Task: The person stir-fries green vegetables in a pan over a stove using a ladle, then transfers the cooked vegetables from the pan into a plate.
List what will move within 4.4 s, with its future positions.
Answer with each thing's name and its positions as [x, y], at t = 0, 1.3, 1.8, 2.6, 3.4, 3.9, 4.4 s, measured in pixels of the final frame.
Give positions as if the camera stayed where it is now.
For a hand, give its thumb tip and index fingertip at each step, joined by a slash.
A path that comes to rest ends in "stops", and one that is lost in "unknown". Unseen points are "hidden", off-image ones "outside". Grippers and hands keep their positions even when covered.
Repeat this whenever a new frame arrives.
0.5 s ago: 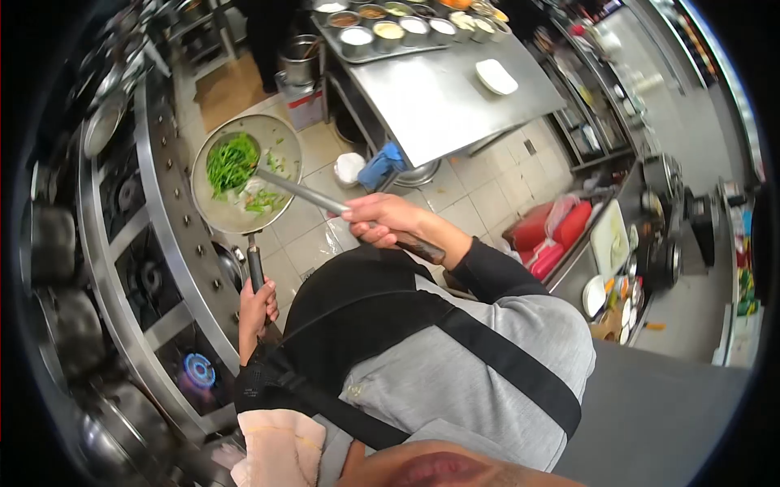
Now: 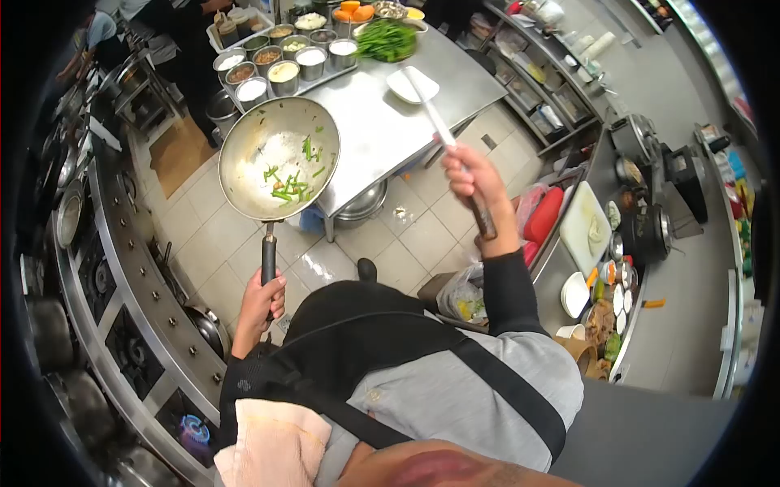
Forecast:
metal frying pan with black handle: [279, 162] [361, 64] [407, 44] [410, 38] [423, 42] [428, 43] [384, 38]
long metal ladle: [429, 110] [450, 84] [448, 88] [443, 83] [453, 93] [457, 97] [449, 80]
stir-fried green vegetables: [386, 41] [417, 88] stops
left hand: [283, 280]/[278, 277] [338, 146]/[330, 148] [379, 109]/[370, 111] [379, 110]/[368, 105] [377, 105]/[367, 98] [381, 104]/[372, 95] [381, 136]/[371, 136]
right hand: [451, 149]/[438, 140] [469, 157]/[477, 135] [478, 136]/[479, 119] [464, 134]/[466, 122] [475, 139]/[476, 126] [481, 143]/[483, 131] [470, 147]/[471, 131]

